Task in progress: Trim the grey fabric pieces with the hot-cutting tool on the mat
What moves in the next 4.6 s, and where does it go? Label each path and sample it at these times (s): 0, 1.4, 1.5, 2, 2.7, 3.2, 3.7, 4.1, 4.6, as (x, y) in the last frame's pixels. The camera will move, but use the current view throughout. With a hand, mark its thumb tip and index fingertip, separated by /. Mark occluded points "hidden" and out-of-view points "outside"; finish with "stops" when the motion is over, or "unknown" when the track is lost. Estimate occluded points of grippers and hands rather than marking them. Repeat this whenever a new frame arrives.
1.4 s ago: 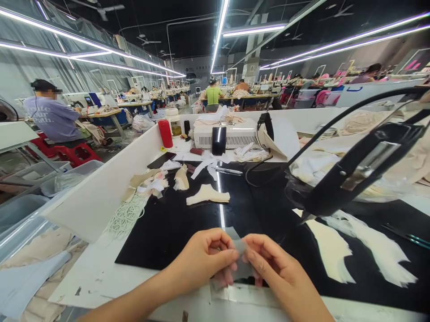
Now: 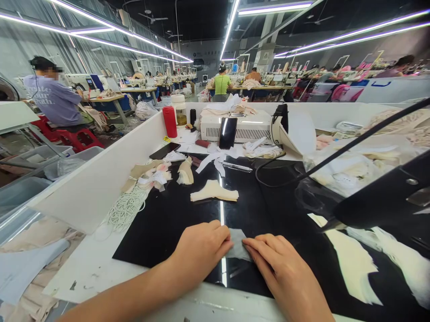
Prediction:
grey fabric piece: (237, 244) (243, 246) (243, 246) (245, 246) (245, 253) stops
black hot-cutting tool: (393, 195) (393, 195) (393, 195) (393, 195) (373, 183) (300, 174) (305, 173) (296, 175) (286, 178)
left hand: (229, 243)/(223, 245) (248, 258)/(244, 253) (248, 258)/(242, 254) (250, 263)/(242, 253) (252, 268)/(242, 254) (255, 267)/(243, 254) (253, 268)/(242, 255) (253, 266)/(241, 258) (253, 270)/(242, 255)
right hand: (249, 248)/(242, 244) (250, 249)/(241, 245) (251, 249)/(242, 246) (269, 252)/(258, 234) (333, 184)/(352, 158) (274, 189)/(286, 171) (274, 185)/(285, 170) (264, 188)/(276, 173) (257, 187)/(270, 171)

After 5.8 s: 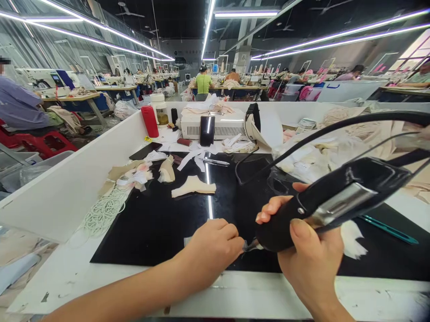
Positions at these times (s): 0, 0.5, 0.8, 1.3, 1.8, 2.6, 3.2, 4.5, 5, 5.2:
black hot-cutting tool: (329, 199) (328, 201) (328, 201) (328, 202) (330, 199) (326, 193) (327, 195) (327, 198) (329, 190) (300, 187)
left hand: (239, 247)/(231, 254) (239, 246)/(233, 252) (242, 250)/(235, 252) (239, 245)/(232, 254) (238, 245)/(233, 256) (235, 245)/(233, 255) (238, 246)/(236, 254) (248, 256)/(240, 245) (220, 247)/(223, 232) (196, 242)/(200, 225)
right hand: (288, 211)/(293, 189) (287, 211)/(294, 189) (286, 210)/(293, 189) (287, 211)/(294, 189) (288, 207)/(297, 187) (285, 201)/(295, 181) (285, 202)/(293, 184) (285, 206)/(295, 187) (274, 200)/(288, 189) (256, 199)/(270, 183)

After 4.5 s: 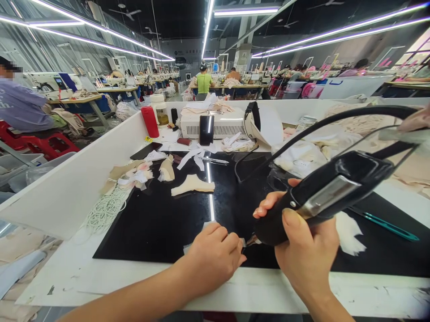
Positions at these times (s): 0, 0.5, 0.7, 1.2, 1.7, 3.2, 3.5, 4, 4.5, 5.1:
black hot-cutting tool: (321, 196) (322, 188) (293, 186) (248, 177) (238, 182) (235, 188) (234, 189) (233, 188) (233, 193) (232, 192)
left hand: (246, 255)/(239, 243) (219, 246)/(221, 231) (195, 241)/(200, 225) (197, 242)/(197, 233) (197, 243)/(195, 244) (191, 252)/(194, 246) (189, 258)/(193, 250) (191, 259)/(194, 250) (188, 256)/(193, 245) (190, 256)/(194, 244)
right hand: (280, 204)/(291, 186) (268, 198)/(283, 187) (250, 197)/(266, 182) (213, 190)/(230, 174) (204, 197)/(223, 180) (200, 201)/(218, 184) (199, 202)/(217, 185) (198, 199)/(212, 186) (200, 205)/(217, 189) (198, 204)/(213, 191)

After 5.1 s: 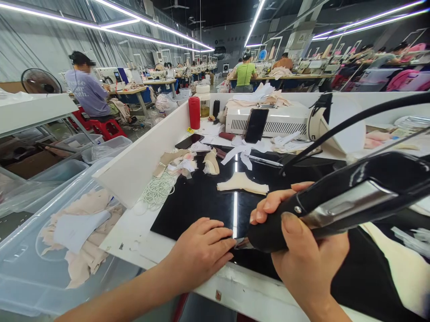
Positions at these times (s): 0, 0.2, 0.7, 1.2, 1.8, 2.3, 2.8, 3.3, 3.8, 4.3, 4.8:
grey fabric piece: (247, 244) (247, 244) (247, 244) (247, 244) (247, 244) (247, 244) (247, 244) (247, 244) (253, 226) (252, 228) (253, 235)
black hot-cutting tool: (339, 202) (373, 197) (397, 202) (376, 186) (369, 191) (372, 208) (363, 212) (375, 208) (406, 210) (424, 207) (386, 193)
left hand: (236, 254)/(239, 243) (237, 245)/(238, 242) (249, 251)/(267, 232) (251, 262)/(269, 231) (249, 267)/(270, 231) (249, 273)/(269, 228) (249, 275)/(270, 229) (250, 266)/(267, 235) (235, 223)/(232, 224) (235, 211)/(239, 215) (262, 277)/(264, 229)
right hand: (278, 205)/(294, 194) (307, 198)/(328, 184) (331, 197)/(354, 185) (311, 184)/(339, 176) (307, 193)/(328, 181) (308, 211)/(322, 192) (298, 215)/(310, 196) (312, 208)/(324, 194) (338, 203)/(357, 194) (339, 198)/(361, 190) (315, 190)/(341, 184)

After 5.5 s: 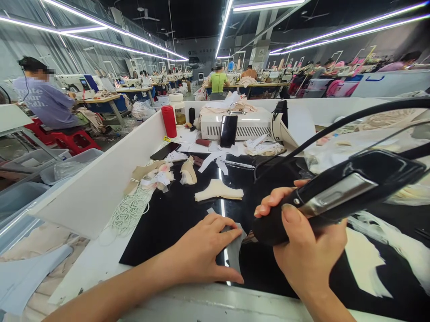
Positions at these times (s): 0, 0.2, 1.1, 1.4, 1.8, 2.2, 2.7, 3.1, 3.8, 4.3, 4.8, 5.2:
grey fabric piece: (234, 244) (234, 244) (234, 244) (234, 244) (238, 236) (239, 244) (244, 244) stops
black hot-cutting tool: (333, 195) (335, 202) (333, 223) (338, 236) (349, 233) (365, 211) (340, 209) (342, 214) (348, 216) (341, 221) (344, 223) (379, 215)
left hand: (245, 285)/(246, 235) (244, 284)/(246, 235) (242, 290)/(246, 234) (241, 288)/(246, 237) (235, 255)/(240, 237) (236, 253)/(242, 257) (239, 263)/(248, 253) (239, 263)/(247, 251) (234, 277)/(248, 257) (235, 279)/(250, 256) (237, 278)/(243, 258) (242, 285)/(252, 259)
right hand: (277, 198)/(296, 188) (278, 206)/(295, 191) (282, 223)/(295, 204) (298, 241)/(308, 211) (305, 228)/(320, 207) (317, 205)/(347, 195) (283, 210)/(302, 193) (287, 216)/(305, 199) (290, 213)/(310, 197) (288, 221)/(302, 202) (290, 221)/(307, 202) (314, 208)/(338, 195)

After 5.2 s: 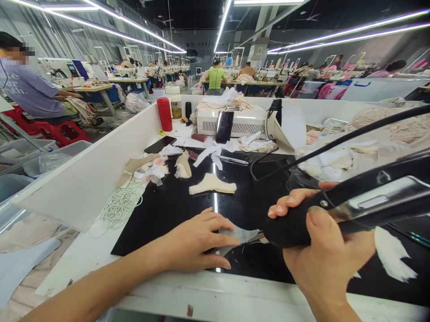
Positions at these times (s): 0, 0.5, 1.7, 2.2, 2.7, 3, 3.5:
grey fabric piece: (234, 234) (234, 234) (234, 234) (230, 238) (226, 236) (221, 221) (214, 181)
black hot-cutting tool: (356, 202) (360, 197) (385, 198) (395, 201) (420, 166) stops
left hand: (231, 272)/(242, 249) (228, 272)/(239, 252) (226, 269)/(237, 251) (222, 234)/(231, 227) (219, 229)/(219, 231) (216, 215)/(215, 216) (209, 178)/(206, 171)
right hand: (300, 199)/(322, 188) (294, 198)/(315, 189) (313, 196)/(343, 190) (319, 198)/(341, 191) (330, 215)/(355, 205) (231, 218)/(226, 212) (222, 181)/(221, 186)

